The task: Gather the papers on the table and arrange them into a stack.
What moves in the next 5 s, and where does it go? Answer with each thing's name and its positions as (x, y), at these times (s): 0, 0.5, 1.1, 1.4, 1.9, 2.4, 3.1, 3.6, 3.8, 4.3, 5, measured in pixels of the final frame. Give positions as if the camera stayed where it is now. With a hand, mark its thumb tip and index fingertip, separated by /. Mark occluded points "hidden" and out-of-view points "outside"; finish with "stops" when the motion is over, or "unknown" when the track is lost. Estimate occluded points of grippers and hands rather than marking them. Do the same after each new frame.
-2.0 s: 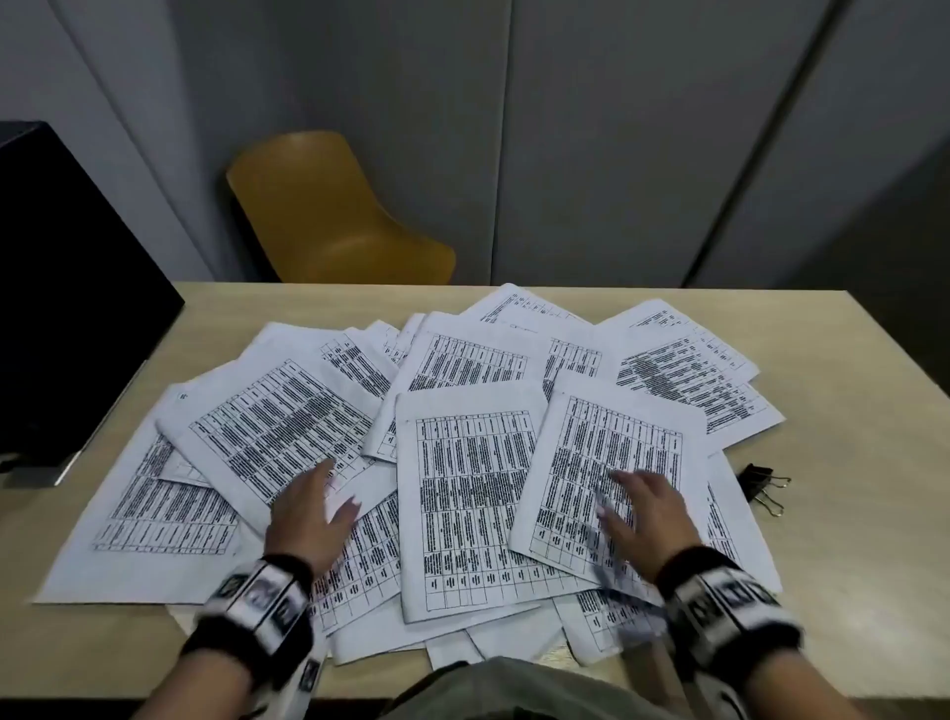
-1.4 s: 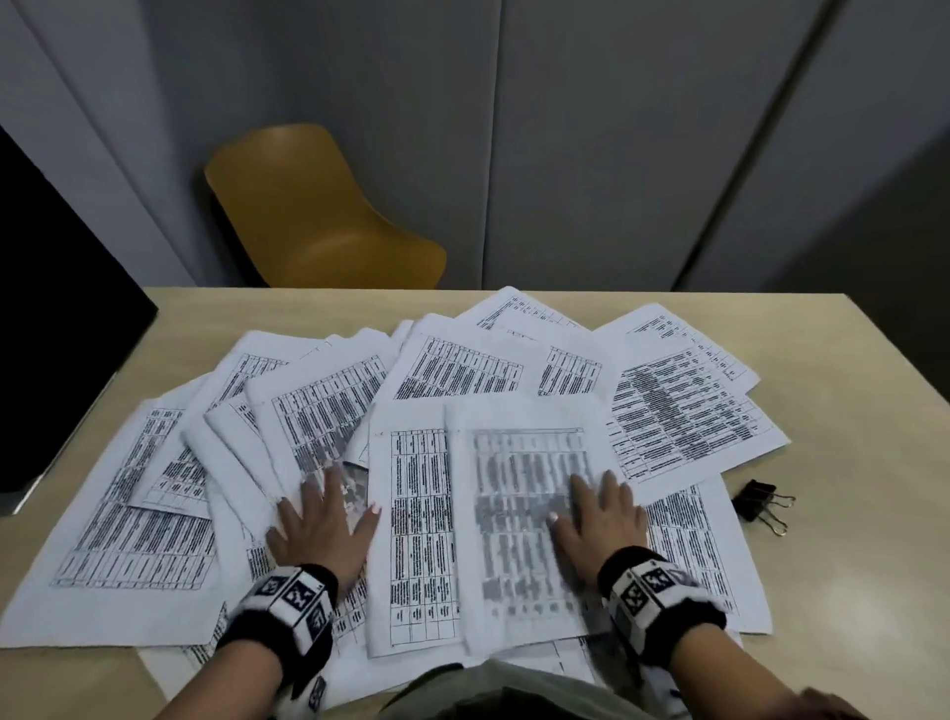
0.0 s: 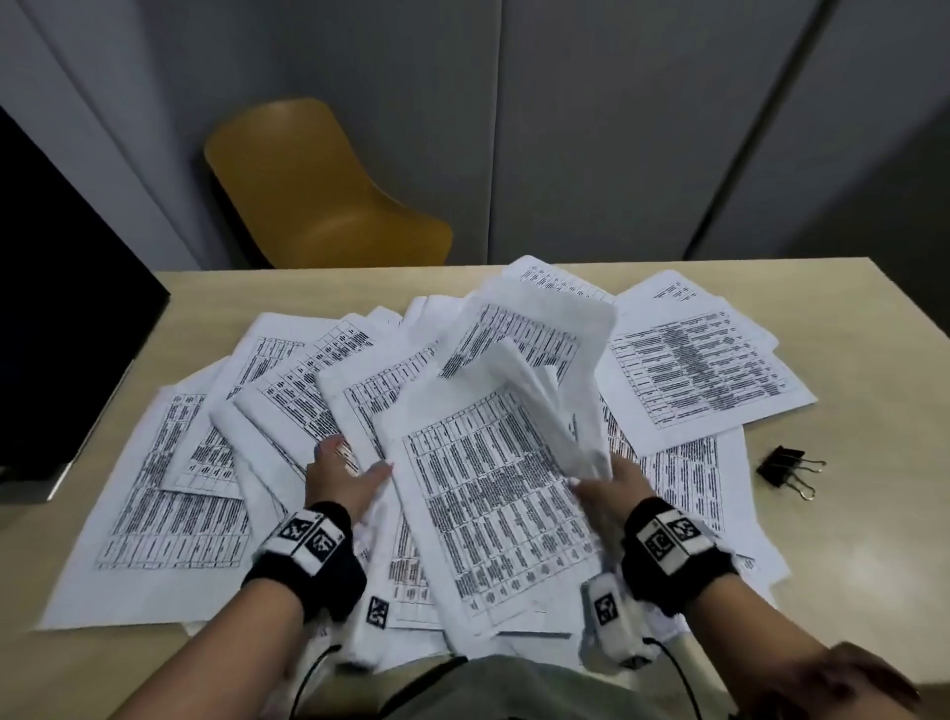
bunch of printed paper sheets: (487, 490) (482, 516) (458, 515) (465, 512) (465, 522) (466, 521) (468, 521) (466, 525) (481, 494) (433, 463) (418, 449)
printed paper sheet: (690, 367) (690, 367) (669, 365) (626, 409) (614, 429) (621, 424) (673, 320) (510, 391) (498, 468) hidden hidden
left hand: (392, 463)/(342, 437) (418, 466)/(403, 446) (385, 482)/(374, 475) (390, 472)/(372, 465) (395, 479)/(379, 467) (397, 478)/(383, 470) (400, 477)/(382, 469) (373, 474)/(367, 488) (391, 442)/(377, 457) (371, 466)/(363, 464) (358, 450)/(344, 454)
right hand: (573, 488)/(577, 471) (550, 502)/(560, 483) (586, 478)/(593, 446) (649, 462)/(666, 445) (659, 451)/(720, 437) (636, 450)/(674, 470) (767, 347)/(766, 344) (605, 356)/(602, 357) (576, 434)/(576, 422) (607, 373)/(648, 380) (584, 418)/(626, 342)

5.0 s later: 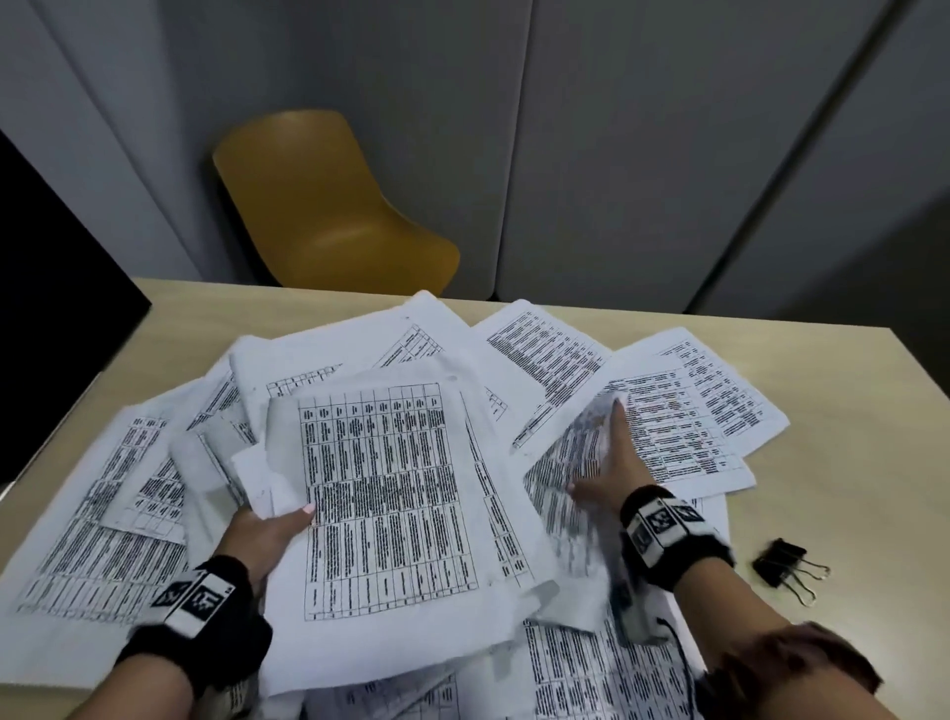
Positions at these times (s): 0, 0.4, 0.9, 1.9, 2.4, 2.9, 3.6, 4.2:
bunch of printed paper sheets: (386, 502) (454, 524) (428, 508) (440, 511) (489, 541) (488, 543) (439, 543) (431, 538)
left hand: (317, 503)/(304, 502) (390, 510)/(377, 501) (361, 497)/(343, 483) (372, 502)/(350, 491) (331, 490)/(263, 461) (316, 520)/(311, 489) (363, 545)/(351, 534) (363, 548)/(352, 533)
right hand: (568, 488)/(621, 407) (542, 501)/(564, 492) (585, 416)/(615, 424) (592, 496)/(616, 507) (586, 562)/(605, 553) (586, 562)/(599, 546) (624, 475)/(641, 472) (591, 417)/(612, 422)

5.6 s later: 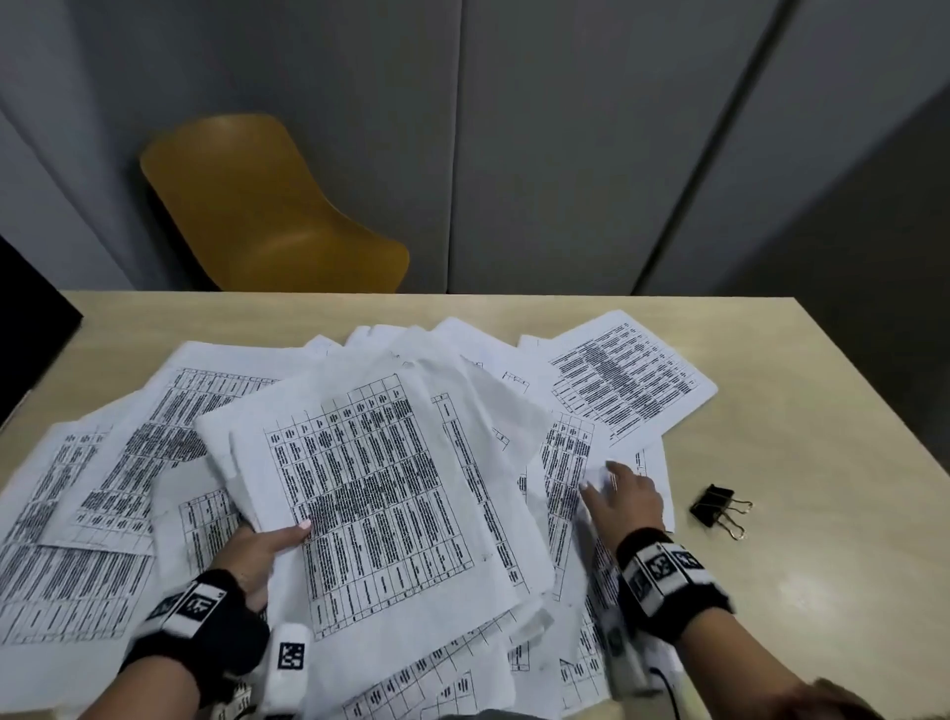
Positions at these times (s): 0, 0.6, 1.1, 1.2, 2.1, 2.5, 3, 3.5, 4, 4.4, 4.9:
bunch of printed paper sheets: (374, 502) (381, 506) (388, 517) (385, 517) (410, 523) (390, 502) (383, 492) (388, 494) stops
printed paper sheet: (620, 380) (620, 380) (620, 380) (620, 380) (620, 380) (622, 378) (579, 433) (575, 429) stops
left hand: (314, 530)/(302, 514) (324, 530)/(310, 518) (327, 529)/(293, 514) (327, 533)/(300, 519) (335, 519)/(313, 516) (321, 538)/(307, 528) (319, 533)/(309, 517) (324, 528)/(310, 514) (317, 534)/(311, 524) stops
right hand: (580, 484)/(602, 465) (541, 513)/(553, 507) (696, 392)/(684, 379) (707, 366)/(699, 356) (502, 479)/(511, 460) (575, 453)/(599, 429) (588, 483)/(608, 471) (595, 468)/(627, 455) (546, 470)/(597, 473) (543, 486)/(622, 455) (558, 484)/(598, 479)

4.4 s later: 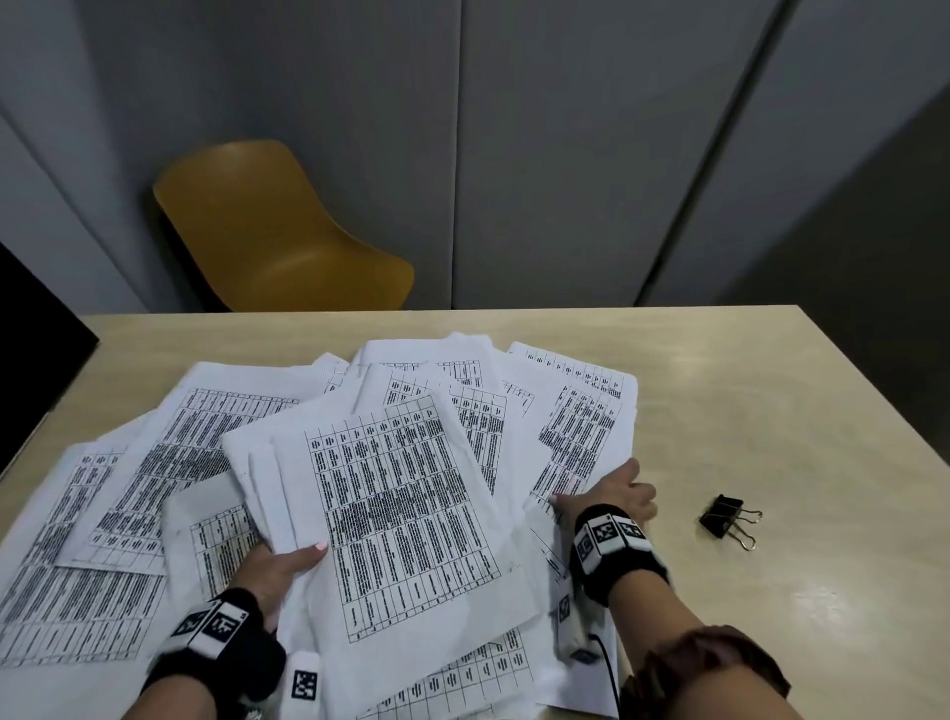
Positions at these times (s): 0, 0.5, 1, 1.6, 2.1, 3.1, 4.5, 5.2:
bunch of printed paper sheets: (401, 514) (402, 515) (408, 521) (409, 533) (423, 514) (347, 492) (398, 508) (400, 507)
printed paper sheet: (573, 439) (577, 434) (615, 374) (609, 292) (437, 466) hidden hidden hidden
left hand: (328, 555)/(318, 542) (329, 551)/(322, 541) (333, 553)/(322, 538) (333, 548)/(291, 529) (350, 528)/(331, 530) (259, 558)/(252, 553) (304, 550)/(295, 540) (304, 551)/(293, 539)
right hand: (551, 499)/(629, 467) (566, 497)/(606, 492) (673, 470)/(655, 460) (610, 390)/(611, 400) (496, 531)/(494, 497) (466, 434)/(528, 427) (608, 474)/(611, 468) (672, 402)/(677, 406)

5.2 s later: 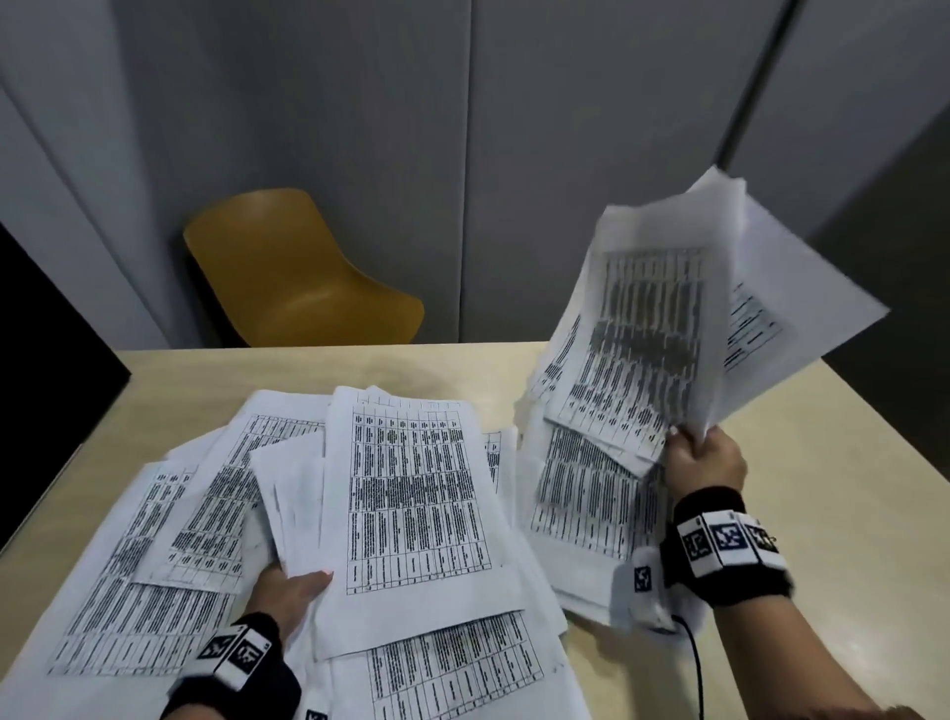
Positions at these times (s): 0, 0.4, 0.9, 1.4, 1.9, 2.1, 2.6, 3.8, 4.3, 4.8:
bunch of printed paper sheets: (419, 534) (416, 526) (446, 520) (457, 513) (462, 515) (461, 543) (465, 536) (509, 535) stops
printed paper sheet: (240, 493) (240, 493) (240, 493) (240, 493) (240, 493) (240, 493) (240, 493) (250, 494) (312, 488) (345, 465)
printed paper sheet: (126, 594) (126, 594) (126, 594) (126, 594) (126, 594) (126, 594) (126, 594) (186, 632) hidden hidden
left hand: (327, 578)/(314, 567) (329, 577)/(301, 564) (336, 574)/(314, 566) (347, 572)/(356, 559) (348, 500)/(342, 512) (382, 561)/(353, 546) (398, 561)/(377, 551) (299, 549)/(248, 526) (291, 559)/(215, 544) (258, 569)/(215, 539)
right hand: (682, 427)/(687, 432) (684, 356)/(682, 370) (543, 511)/(549, 486) (540, 513)/(549, 501) (548, 535)/(547, 526) (544, 557)/(550, 545) (538, 554)/(560, 549) (577, 561)/(586, 563) stops

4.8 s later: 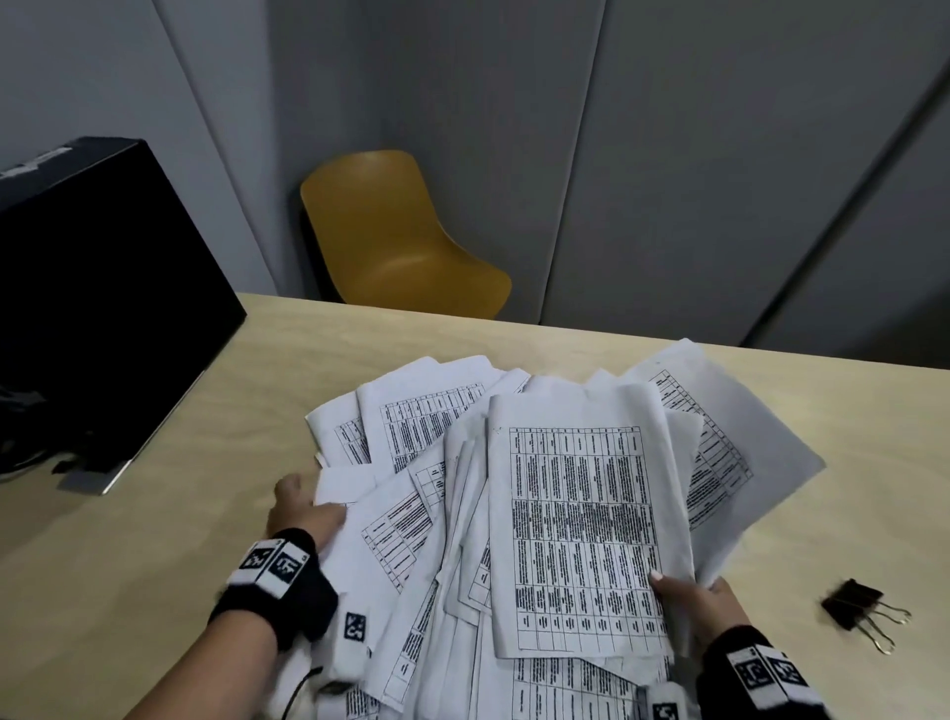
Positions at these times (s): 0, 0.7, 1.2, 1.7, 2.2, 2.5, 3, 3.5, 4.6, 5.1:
bunch of printed paper sheets: (573, 534) (575, 534) (577, 532) (576, 531) (578, 536) (553, 546) (581, 534) (593, 537) (603, 537) (601, 536)
printed paper sheet: (438, 438) (478, 419) (481, 414) (380, 317) (431, 289) (521, 418) (552, 394) (556, 386) (559, 395) (559, 399)
left hand: (336, 514)/(302, 478) (420, 513)/(402, 498) (411, 511)/(400, 502) (287, 428)/(281, 434) (378, 426)/(374, 416) (453, 525)/(432, 502) (383, 490)/(315, 476) (367, 465)/(361, 456) (434, 456)/(387, 426) (463, 426)/(439, 444)
right hand: (643, 580)/(665, 587) (641, 582)/(656, 586) (652, 577)/(667, 580) (653, 576)/(665, 585) (643, 580)/(663, 594) (634, 544)/(639, 544) (655, 571)/(666, 595) (653, 558)/(674, 583) (673, 575)/(693, 576) (676, 579)/(701, 583)

